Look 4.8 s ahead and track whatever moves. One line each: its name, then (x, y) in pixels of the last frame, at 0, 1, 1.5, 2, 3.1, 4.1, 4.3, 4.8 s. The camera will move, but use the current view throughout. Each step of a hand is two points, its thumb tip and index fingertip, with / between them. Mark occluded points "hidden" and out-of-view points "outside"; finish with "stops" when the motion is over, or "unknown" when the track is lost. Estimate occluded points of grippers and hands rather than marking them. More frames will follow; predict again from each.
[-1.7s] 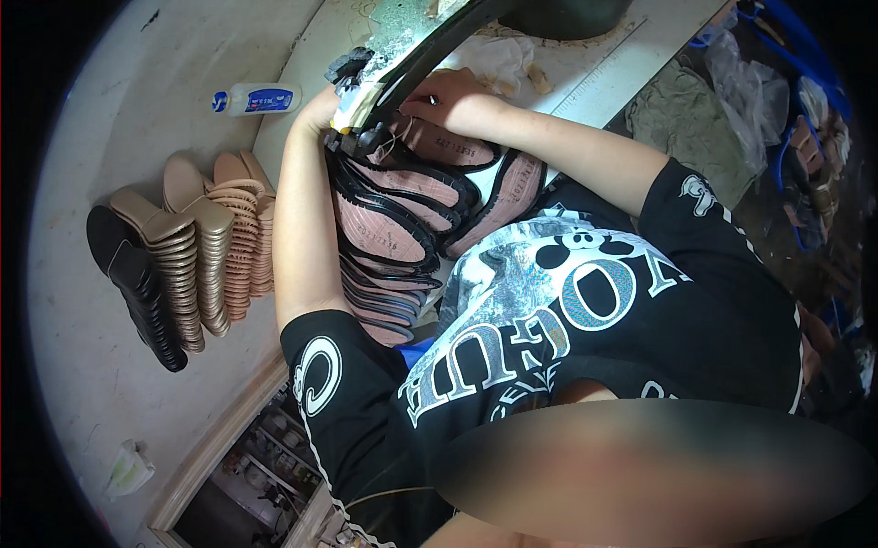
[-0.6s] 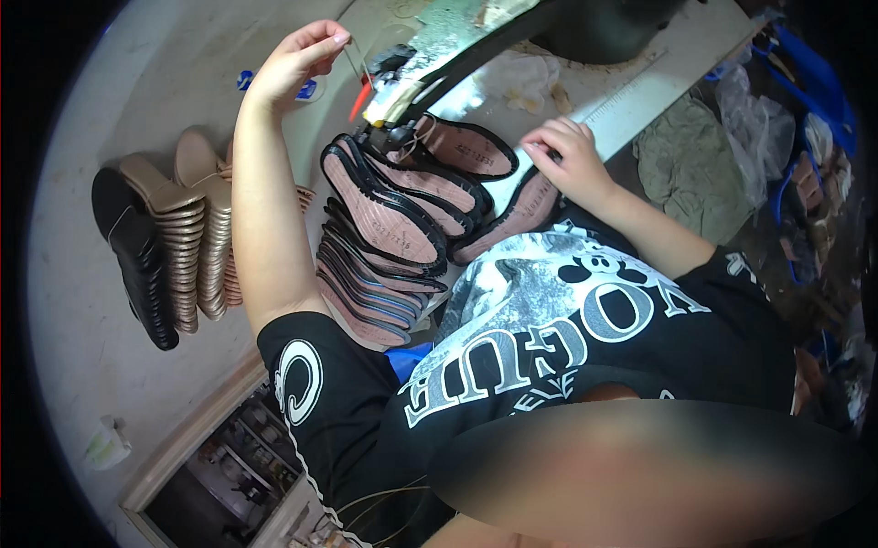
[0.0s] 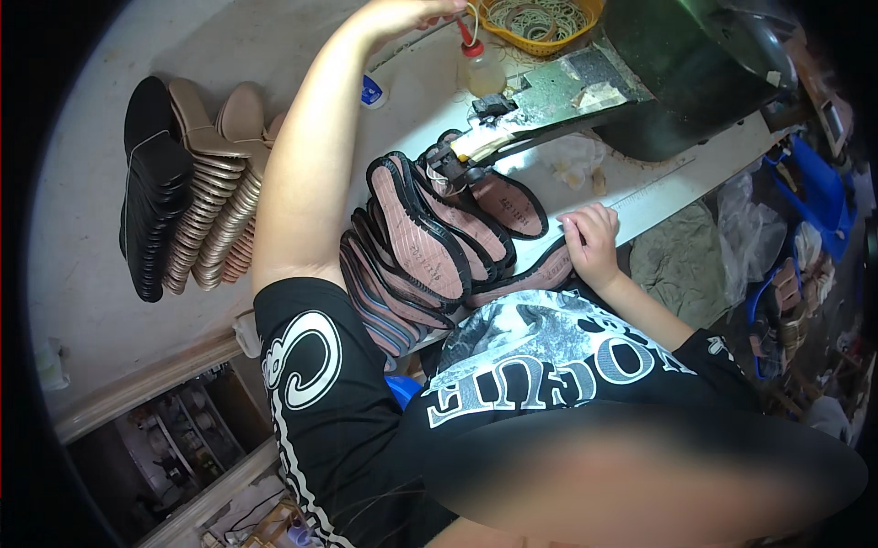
pink insole with black edging: (532, 278) (532, 278) (532, 278) (532, 278) (535, 275) (423, 219) stops
pink insole with black edging: (370, 332) (370, 332) hidden hidden (347, 342) (332, 328) (382, 281) (497, 280)
thin rubber band: hidden (449, 173) (452, 168) (427, 131) hidden hidden hidden hidden
left hand: (466, 7)/(457, 11) (444, 147)/(442, 140) (463, 147)/(464, 140) (437, 106)/(436, 100) (314, 269)/(322, 265) (323, 309)/(314, 303) (374, 265)/(364, 247) (442, 215)/(446, 194)
right hand: (568, 224)/(567, 223) (562, 219)/(562, 218) (557, 216)/(558, 216) (555, 213)/(557, 214) (574, 213)/(580, 226) (457, 272)/(448, 227) (445, 297)/(428, 262) (493, 227)/(478, 254)

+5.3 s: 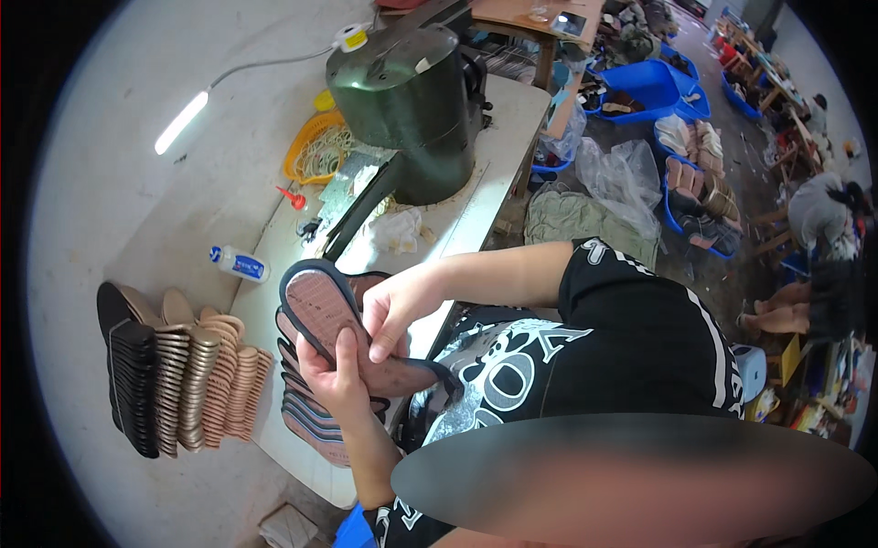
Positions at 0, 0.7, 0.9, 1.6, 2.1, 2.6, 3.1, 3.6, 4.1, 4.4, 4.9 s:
pink insole with black edging: (357, 345) (312, 293) (327, 271) (313, 264) (297, 272) (291, 294) (332, 315) (344, 278) (320, 274) (302, 259) (289, 258)
left hand: (344, 327)/(325, 311) (286, 265)/(279, 273) (297, 244)/(292, 260) (287, 232)/(271, 248) (302, 263)/(295, 250) (297, 264)/(294, 270) (306, 260)/(312, 295) (321, 272)/(319, 300) (293, 259)/(290, 280) (279, 246)/(272, 275) (296, 258)/(294, 248)
right hand: (376, 354)/(389, 358) (352, 306)/(350, 314) (358, 287)/(355, 294) (332, 279)/(329, 293) (313, 260)/(314, 281) (308, 253)/(310, 278) (319, 262)/(325, 277) (337, 272)/(339, 280) (355, 299)/(362, 314) (325, 273)/(327, 292) (311, 255)/(316, 280)

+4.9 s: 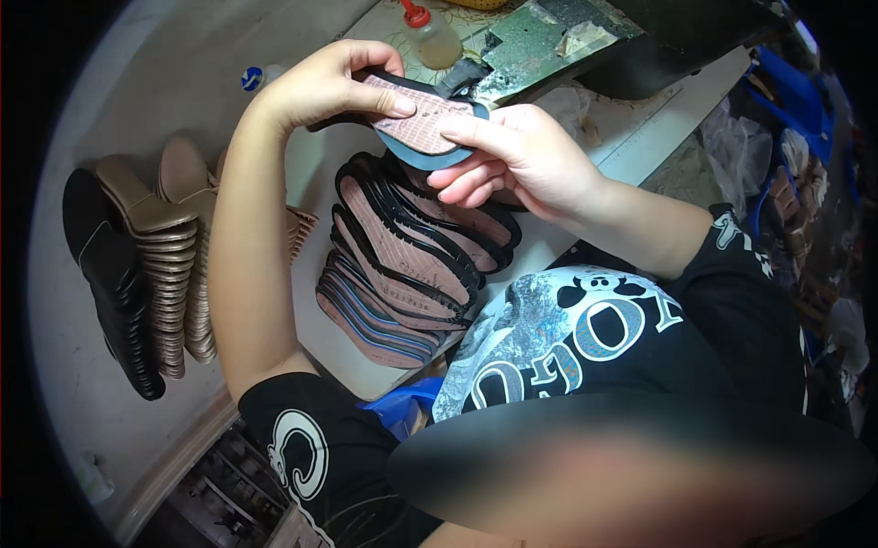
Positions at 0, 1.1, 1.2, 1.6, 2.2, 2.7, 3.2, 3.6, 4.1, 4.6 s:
pink insole with black edging: (398, 110) (366, 141) (363, 146) (372, 206) (505, 194) (478, 148) (452, 219) (443, 256) (484, 238) (431, 215)
left hand: (408, 111)/(401, 91) (398, 120)/(389, 123) (401, 124)/(389, 131) (412, 140)/(403, 153) (444, 128)/(427, 175) (411, 95)/(390, 145) (359, 176)/(381, 191) (402, 329)/(311, 242) (477, 288)/(332, 223) (368, 258)/(293, 233)
right hand: (453, 121)/(440, 156) (452, 129)/(427, 142) (454, 122)/(429, 140) (452, 116)/(437, 143) (471, 134)/(463, 149) (528, 157)/(520, 173) (548, 284)/(528, 267) (564, 240)/(518, 212) (495, 240)/(498, 277) (520, 223)/(502, 240)

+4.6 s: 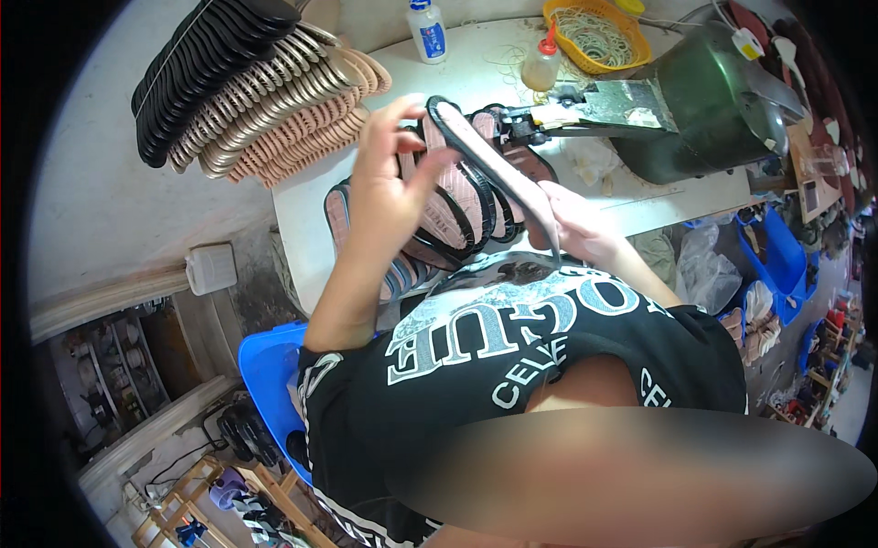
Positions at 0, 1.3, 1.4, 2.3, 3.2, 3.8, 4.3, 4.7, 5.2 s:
pink insole with black edging: (494, 167) hidden hidden (441, 199) stops
pink insole with black edging: hidden (428, 194) (491, 180) (513, 121) (532, 125) (516, 108) (498, 116) (490, 130) (528, 181)
left hand: (453, 156)/(414, 105) (439, 187)/(422, 160) (501, 175)/(485, 146) (525, 88)/(507, 73) (527, 74)/(499, 73) (524, 111)/(520, 86) (517, 108)/(502, 102) (516, 108)/(490, 110) (535, 119)/(510, 148)
right hand: (554, 203)/(533, 210) (507, 213)/(487, 202) (500, 206)/(481, 192) (544, 187)/(531, 190) (558, 182)/(537, 182) (550, 130)/(528, 143) (561, 118)/(529, 139) (560, 118)/(535, 138) (541, 179)/(530, 182)

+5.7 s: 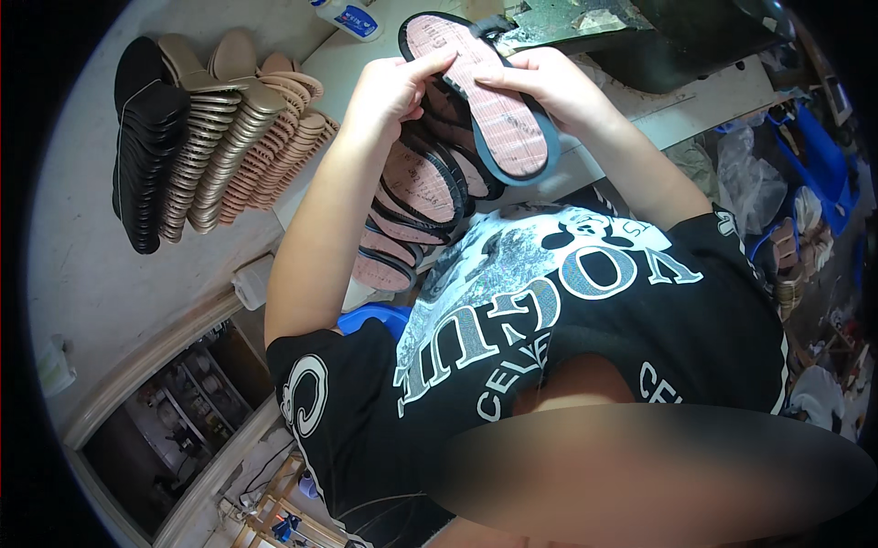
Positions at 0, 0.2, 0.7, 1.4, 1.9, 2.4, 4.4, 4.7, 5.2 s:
pink insole with black edging: (483, 96) (476, 94) (456, 54) (419, 76) (467, 144) (509, 96) (396, 147) stops
pink insole with black edging: hidden hidden hidden hidden hidden hidden (434, 108) (444, 96) (477, 85)
left hand: (455, 57)/(426, 81) (445, 49)/(418, 74) (419, 15)/(388, 24) (454, 60)/(440, 61) (464, 66)/(445, 95) (465, 42)/(437, 86) (427, 83)/(423, 72) (442, 49)/(422, 39) (454, 25)/(434, 42)
right hand: (488, 93)/(493, 101) (507, 150)/(505, 166) (491, 82)/(479, 108) (488, 50)/(474, 89) (487, 58)/(478, 76) (552, 105)/(544, 118) (456, 124)/(479, 148) (472, 128)/(479, 135) (523, 121)/(506, 119)

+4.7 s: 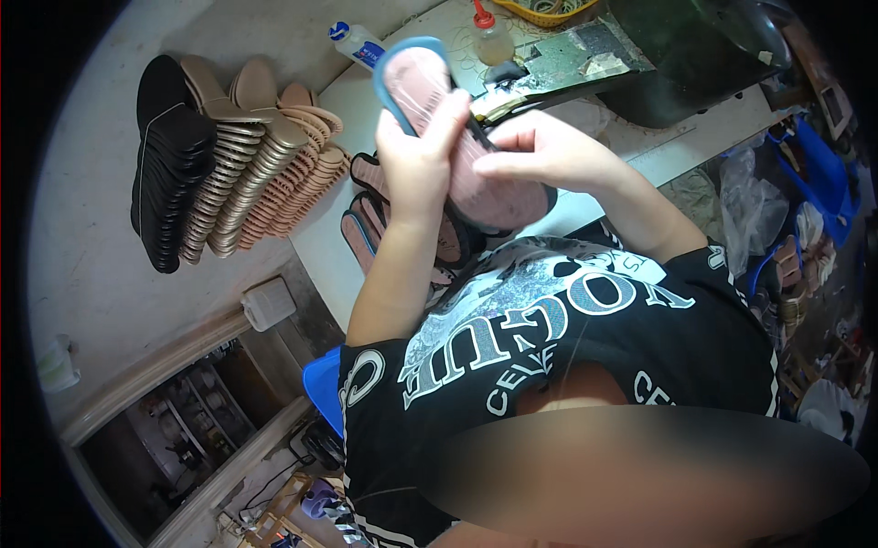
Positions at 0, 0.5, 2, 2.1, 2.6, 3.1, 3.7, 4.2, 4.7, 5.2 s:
pink insole with black edging: (460, 141) (490, 127) (446, 116) (438, 119) (469, 172) (500, 158) (480, 113) (463, 98) (434, 121) (470, 188)
left hand: (459, 97)/(440, 85) (467, 67)/(448, 82) (457, 102)/(435, 95) (457, 103)/(438, 102) (476, 117)/(455, 147) (485, 122)/(465, 145) (450, 78)/(428, 110) (469, 94)/(451, 68) (463, 108)/(444, 107) (481, 112)/(464, 143)
right hand: (485, 172)/(491, 177) (532, 165)/(516, 162) (493, 104)/(478, 135) (493, 104)/(479, 135) (496, 137)/(494, 150) (502, 131)/(503, 140) (514, 157)/(503, 174) (485, 109)/(471, 134) (496, 96)/(481, 128) (507, 103)/(496, 125)

